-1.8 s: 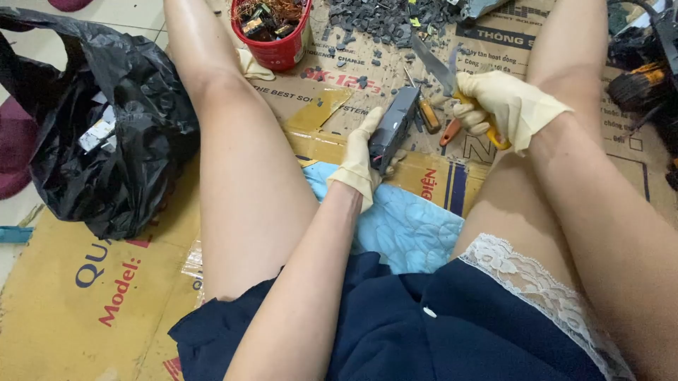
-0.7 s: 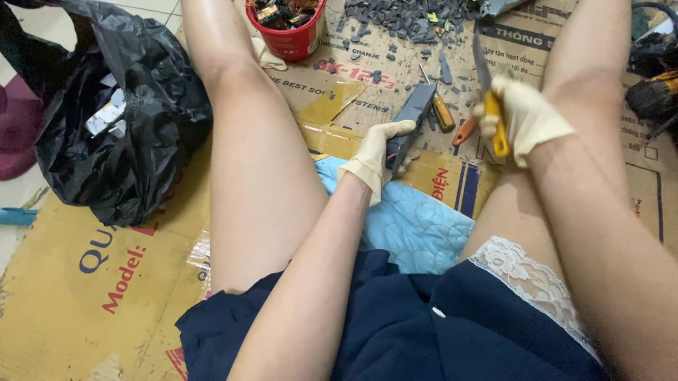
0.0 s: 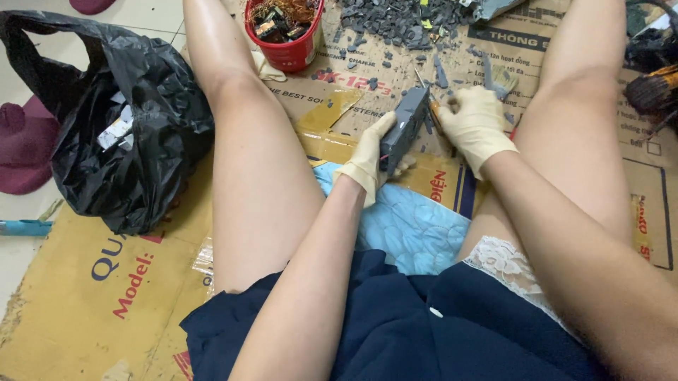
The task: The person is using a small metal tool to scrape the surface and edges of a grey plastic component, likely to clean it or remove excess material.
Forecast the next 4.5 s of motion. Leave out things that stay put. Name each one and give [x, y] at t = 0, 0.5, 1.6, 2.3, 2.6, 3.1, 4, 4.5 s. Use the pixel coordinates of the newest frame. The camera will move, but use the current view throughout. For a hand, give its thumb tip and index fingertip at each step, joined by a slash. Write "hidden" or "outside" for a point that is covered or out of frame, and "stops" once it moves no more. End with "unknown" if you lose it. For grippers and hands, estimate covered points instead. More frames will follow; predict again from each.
grey plastic component: [404, 128] [404, 123] [401, 137] [376, 129] stops
small screwdriver with amber handle: [432, 104] [464, 96] [458, 124] [447, 148] [448, 149] [439, 155] [439, 157] [432, 158]
left hand: [394, 114]/[402, 136] [406, 140]/[402, 144] [414, 164]/[381, 140] [384, 156]/[367, 121] [383, 146]/[368, 120] [386, 151]/[371, 123] stops
right hand: [440, 110]/[450, 103] [470, 105]/[477, 108] [459, 119]/[457, 128] [448, 151]/[447, 146] [452, 147]/[451, 142] [432, 154]/[442, 155] [431, 160]/[431, 157] [422, 158]/[425, 158]

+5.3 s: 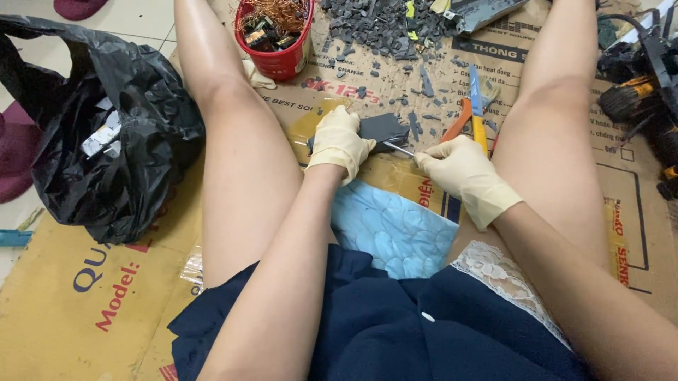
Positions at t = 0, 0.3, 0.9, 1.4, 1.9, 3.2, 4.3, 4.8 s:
small screwdriver with amber handle: [421, 159] [416, 165] [409, 172] [406, 165] [406, 168] [422, 122] [414, 130] [413, 127]
left hand: [374, 144]/[354, 127] [372, 149]/[354, 129] [372, 148]/[355, 131] [371, 155]/[355, 132] [371, 157]/[355, 130] [385, 135]/[374, 123] [386, 134]/[369, 117] [383, 133]/[373, 125]
right hand: [419, 162]/[418, 164] [409, 168]/[409, 164] [400, 175]/[402, 166] [401, 165]/[403, 164] [396, 165]/[401, 171] [421, 117]/[416, 126] [412, 131]/[409, 139] [408, 127]/[413, 135]

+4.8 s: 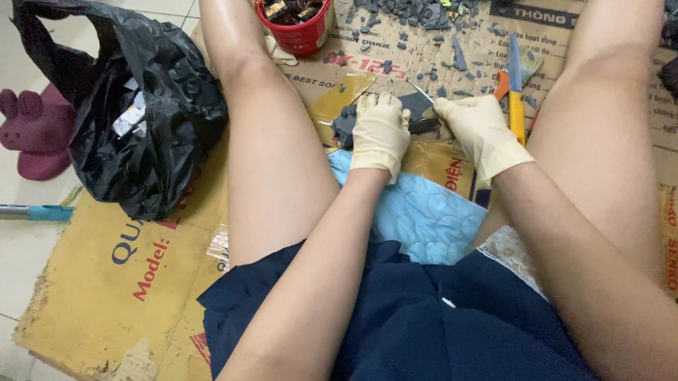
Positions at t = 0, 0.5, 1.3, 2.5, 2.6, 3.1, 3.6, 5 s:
small screwdriver with amber handle: [439, 107] [459, 92] [451, 123] [445, 127] [441, 131] [438, 126] [427, 132] [426, 141]
left hand: [406, 115]/[395, 106] [376, 74]/[381, 4] [405, 116]/[389, 97] [405, 128]/[386, 107] [390, 151]/[379, 97] [391, 138]/[384, 99] [386, 138]/[383, 101] [377, 134]/[377, 102]
right hand: [433, 108]/[438, 116] [459, 85]/[449, 101] [448, 129]/[450, 130] [446, 133]/[444, 127] [446, 138]/[440, 130] [439, 132]/[434, 128] [421, 137]/[431, 137] [418, 145]/[418, 142]

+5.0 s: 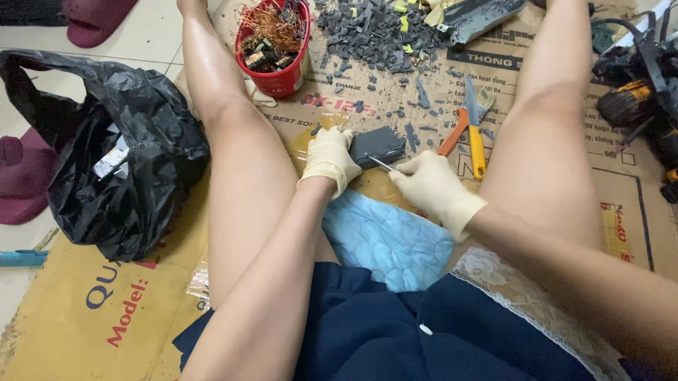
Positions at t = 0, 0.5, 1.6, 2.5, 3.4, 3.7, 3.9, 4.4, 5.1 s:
small screwdriver with amber handle: [399, 175] [387, 183] [395, 174] [395, 175] [394, 173] [398, 173] [397, 174] [397, 174] [444, 160]
left hand: [355, 169]/[354, 139] [357, 169]/[353, 140] [372, 156]/[367, 147] [370, 148]/[364, 147] [367, 139]/[360, 146] [371, 147]/[361, 152] [372, 145]/[361, 154] [371, 140]/[359, 149] [366, 137]/[358, 146]
right hand: [392, 179]/[393, 175] [375, 178]/[383, 197] [388, 174]/[391, 193] [388, 175]/[393, 191] [388, 175]/[395, 188] [389, 173]/[394, 185] [389, 174]/[394, 185] [389, 175]/[394, 187] [422, 149]/[432, 170]

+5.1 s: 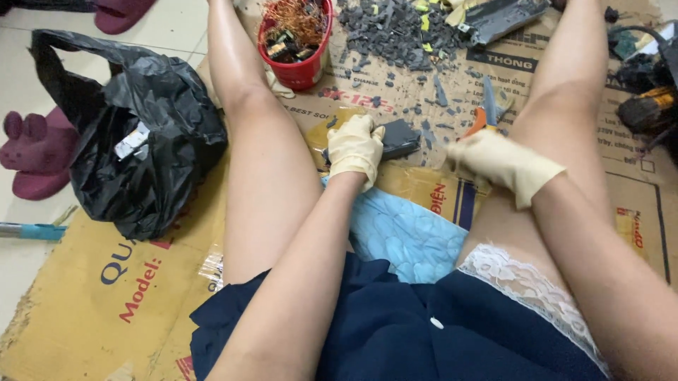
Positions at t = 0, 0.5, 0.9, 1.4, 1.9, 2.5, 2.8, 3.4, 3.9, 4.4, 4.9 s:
small screwdriver with amber handle: [463, 156] [510, 101] [473, 125] [459, 120] [441, 137] [426, 158] [421, 152] [416, 149] [403, 180] [410, 186] [409, 182]
left hand: [384, 129]/[375, 138] [382, 129]/[373, 139] [384, 126]/[373, 135] [399, 57]/[362, 17] [373, 163]/[359, 137] [377, 160]/[362, 137] [374, 163]/[363, 138] [376, 164]/[365, 140] [376, 164]/[364, 144] [395, 150]/[374, 136] [396, 153]/[383, 144]
right hand: [442, 144]/[450, 165] [513, 92]/[487, 108] [470, 114]/[461, 130] [458, 122]/[450, 138] [436, 130]/[436, 148] [426, 160]/[425, 162] [419, 154]/[427, 159] [402, 160]/[427, 158] [398, 178]/[397, 188] [400, 179]/[401, 186] [396, 182]/[405, 184]

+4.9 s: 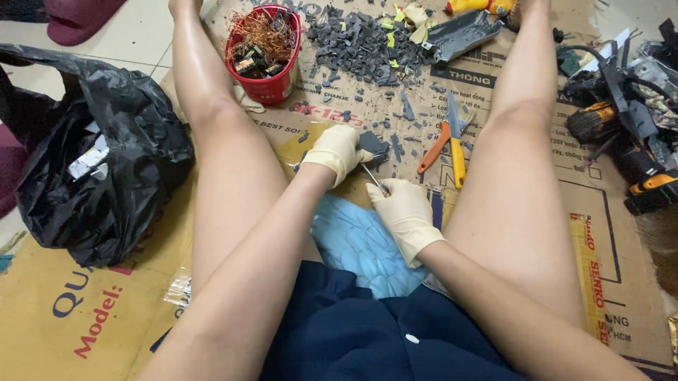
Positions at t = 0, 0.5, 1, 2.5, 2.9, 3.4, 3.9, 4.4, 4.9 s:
small screwdriver with amber handle: [380, 187] [378, 186] [378, 184] [371, 154] [403, 165] [394, 168] [392, 170] [390, 164] [374, 163]
left hand: [367, 159]/[354, 150] [372, 153]/[352, 143] [374, 148]/[356, 139] [367, 140]/[354, 147] [343, 131]/[346, 109] [333, 140]/[332, 149] stops
right hand: [367, 187]/[377, 189] [369, 191]/[381, 201] [371, 188]/[383, 201] [380, 156]/[380, 159] [398, 173]/[412, 187] [401, 177]/[410, 189] [399, 188]/[408, 201] [398, 168]/[413, 178] [387, 171]/[393, 173]

